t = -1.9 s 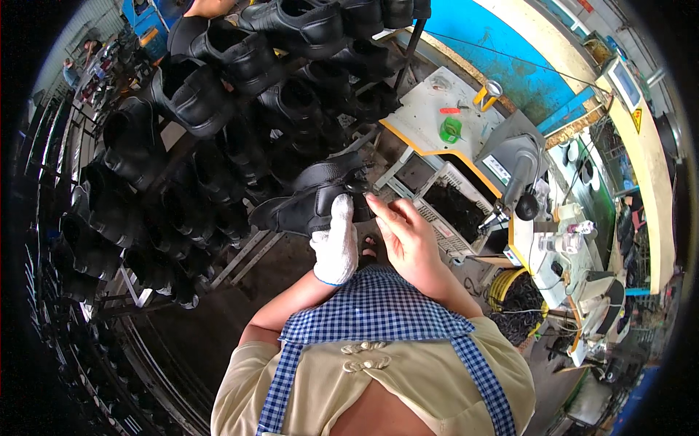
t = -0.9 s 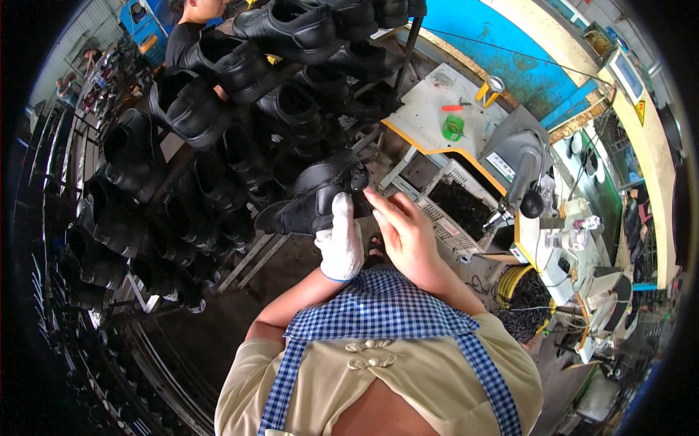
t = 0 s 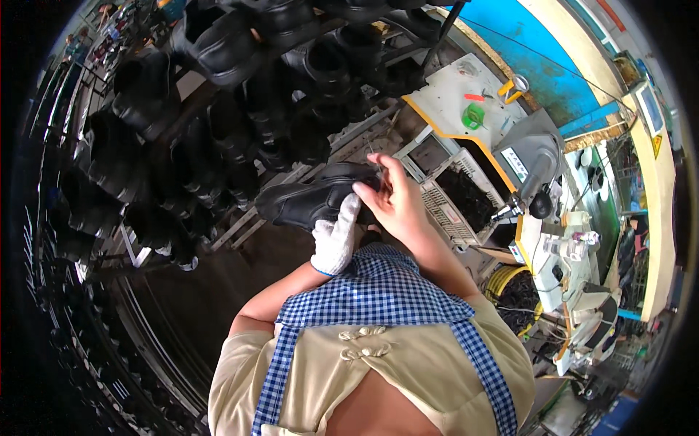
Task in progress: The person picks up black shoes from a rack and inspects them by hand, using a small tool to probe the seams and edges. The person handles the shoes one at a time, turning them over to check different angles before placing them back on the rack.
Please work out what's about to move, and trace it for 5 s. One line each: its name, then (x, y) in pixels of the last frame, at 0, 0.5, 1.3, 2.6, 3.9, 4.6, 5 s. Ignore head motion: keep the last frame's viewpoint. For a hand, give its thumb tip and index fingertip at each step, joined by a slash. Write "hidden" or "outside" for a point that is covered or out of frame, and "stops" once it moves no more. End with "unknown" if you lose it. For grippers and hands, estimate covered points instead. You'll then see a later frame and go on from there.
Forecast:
black leather shoe: (317, 198) (266, 258) (283, 268) (223, 293) (195, 315) (198, 309) (189, 276)
small yellow-handled knife: hidden hidden hidden (251, 180) (250, 297) (260, 190) (232, 179)
left hand: (349, 203)/(354, 191) (298, 263)/(305, 255) (274, 262)/(279, 249) (250, 296)/(208, 283) (248, 299)/(259, 308) (209, 306)/(213, 291) (232, 307)/(240, 298)
right hand: (358, 185)/(371, 157) (400, 183)/(393, 164) (383, 227)/(385, 218) (263, 252)/(245, 202) (245, 272)/(239, 275) (269, 229)/(259, 219) (217, 225)/(213, 199)

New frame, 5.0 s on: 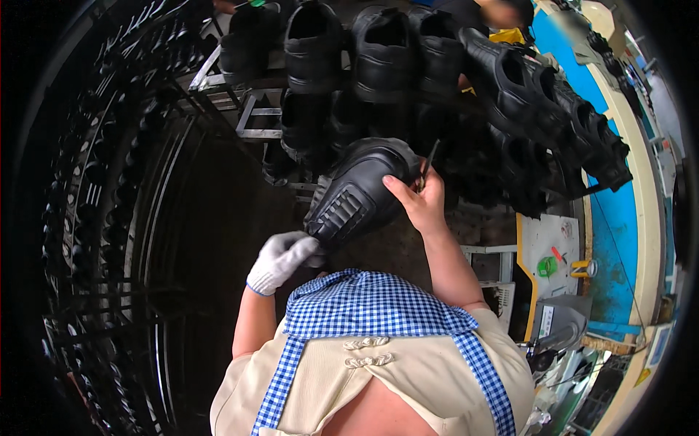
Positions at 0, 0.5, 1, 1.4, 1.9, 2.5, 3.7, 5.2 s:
black leather shoe: (358, 194) (323, 233) (320, 263) (324, 259) (307, 238) (263, 155) (270, 128) (270, 128)
black leather shoe: (306, 122) (306, 122) (306, 122) (306, 122) (306, 122) (306, 122) (318, 148) hidden
small yellow-handled knife: (428, 166) (373, 189) (370, 248) (374, 214) (379, 211) hidden hidden (377, 234)
left hand: (315, 245)/(318, 244) (332, 210)/(324, 176) (359, 243)/(352, 205) (348, 237)/(344, 201) (296, 206)/(290, 178) (251, 201)/(236, 186) (348, 206)/(342, 200) unknown
right hand: (386, 181)/(394, 161) (358, 205)/(360, 173) (382, 227)/(381, 222) (366, 221)/(371, 212) (356, 234)/(357, 215) (294, 179)/(281, 194) (350, 193)/(326, 199) (396, 208)/(394, 203)

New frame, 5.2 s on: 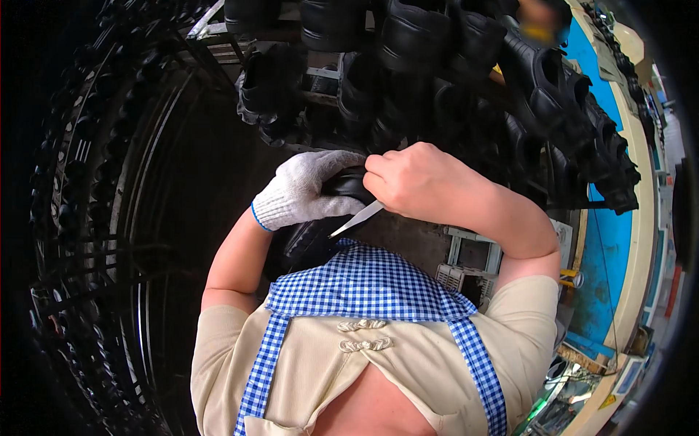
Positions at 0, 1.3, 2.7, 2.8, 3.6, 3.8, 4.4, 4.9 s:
black leather shoe: (360, 87) (360, 87) (360, 78) (361, 77) (367, 77) stops
black leather shoe: (402, 98) (402, 98) (402, 98) (402, 98) (411, 95) (414, 97) stops
small yellow-handled knife: (366, 214) (324, 143) (441, 117) (443, 118) (440, 127) (432, 143) (424, 140) (414, 195)
right hand: (392, 188)/(390, 182) (334, 112)/(306, 121) (436, 126)/(449, 113) (437, 126)/(451, 114) (439, 142)/(447, 143) (437, 147)/(444, 151) (426, 143)/(442, 145) (400, 188)/(407, 182)

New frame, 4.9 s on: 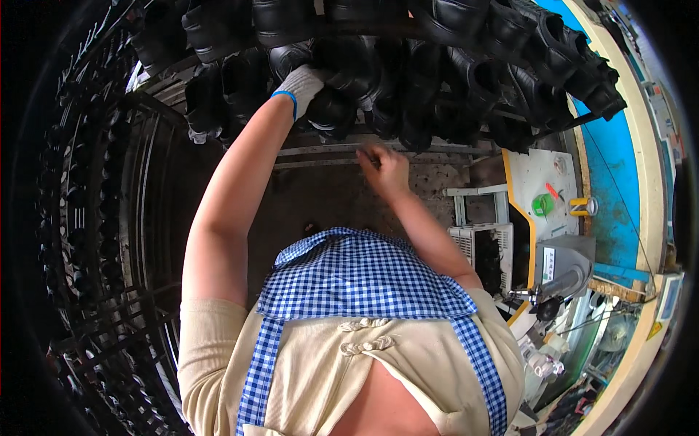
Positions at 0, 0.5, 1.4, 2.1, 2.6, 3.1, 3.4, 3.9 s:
black leather shoe: (292, 62) (290, 61) (291, 63) (291, 81) (291, 155) (291, 165) (295, 167) (306, 174)
black leather shoe: (349, 68) (350, 66) (351, 69) (341, 97) (332, 194) (332, 202) (336, 209) (342, 215)
small yellow-handled knife: (374, 159) (350, 119) (331, 129) (363, 132) (386, 134) (396, 159) (392, 181) (386, 187)
left hand: (330, 74)/(331, 75) (334, 74)/(336, 77) (333, 83)/(334, 85) (321, 108)/(309, 111) (283, 205)/(289, 181) (276, 197)/(285, 182) (288, 214)/(293, 190) (287, 219)/(298, 200)
right hand: (357, 157)/(362, 149) (339, 121)/(347, 117) (338, 130)/(344, 125) (384, 180)/(386, 177) (375, 152)/(372, 128) (369, 193)/(365, 147) (393, 183)/(386, 168) (398, 187)/(399, 175)

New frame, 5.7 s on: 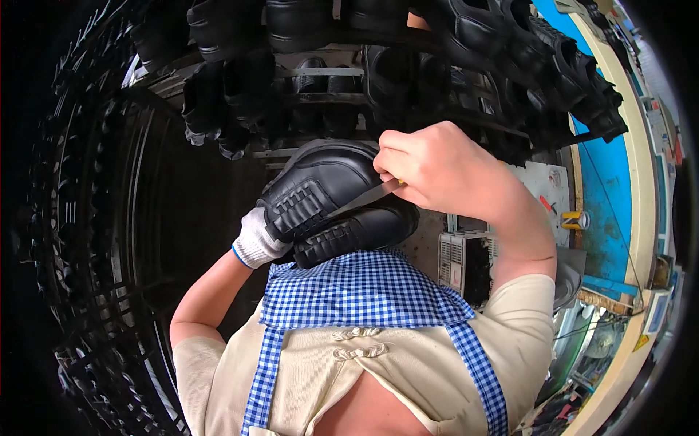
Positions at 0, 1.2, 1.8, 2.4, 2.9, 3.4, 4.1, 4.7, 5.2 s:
black leather shoe: (319, 187) (315, 200) (289, 98) (298, 80) (304, 154) (302, 185) (331, 223) stops
black leather shoe: (355, 232) (354, 238) (346, 113) (346, 80) stops
small yellow-handled knife: (378, 193) (381, 184) (356, 174) (359, 98) (354, 141) (349, 188) (371, 198) (369, 193) (389, 189)
left hand: (303, 229)/(313, 205) (295, 235)/(303, 214) (314, 137)/(297, 133) (323, 124)/(330, 90) (348, 224)/(358, 207) (279, 167)/(256, 129) (356, 233)/(343, 169) (354, 217)/(341, 162) (350, 209)/(338, 159)
right hand: (394, 178)/(393, 168) (390, 212)/(391, 174) (339, 202)/(362, 146) (350, 114)/(366, 94) (318, 185)/(335, 152) (341, 219)/(334, 174) (403, 211)/(372, 196) (393, 206)/(374, 190) (416, 201)/(401, 187)

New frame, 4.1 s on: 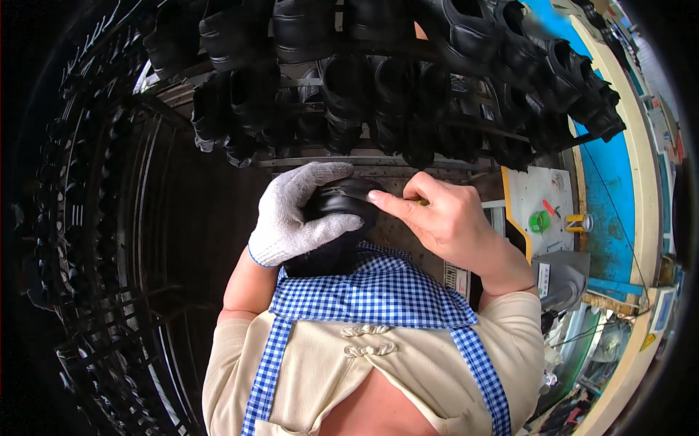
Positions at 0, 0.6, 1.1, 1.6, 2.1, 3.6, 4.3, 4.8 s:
black leather shoe: (333, 223) (333, 219) (332, 219) (350, 229) (361, 229) (380, 227) (380, 227) (375, 216)
small yellow-handled knife: (371, 198) (369, 195) (389, 191) (407, 200) (406, 196) (436, 191) (431, 206) (444, 188)
left hand: (357, 233)/(345, 172) (355, 217)/(342, 166) (352, 210)/(340, 163) (373, 222)/(362, 174) (386, 222)/(375, 178) (399, 218)/(388, 177) (399, 219)/(391, 178) (397, 212)/(391, 164)
right hand: (402, 211)/(372, 196) (393, 208)/(374, 192) (415, 202)/(399, 188) (445, 214)/(419, 199) (445, 211)/(419, 197) (451, 207)/(443, 192) (455, 222)/(444, 203) (457, 210)/(452, 186)

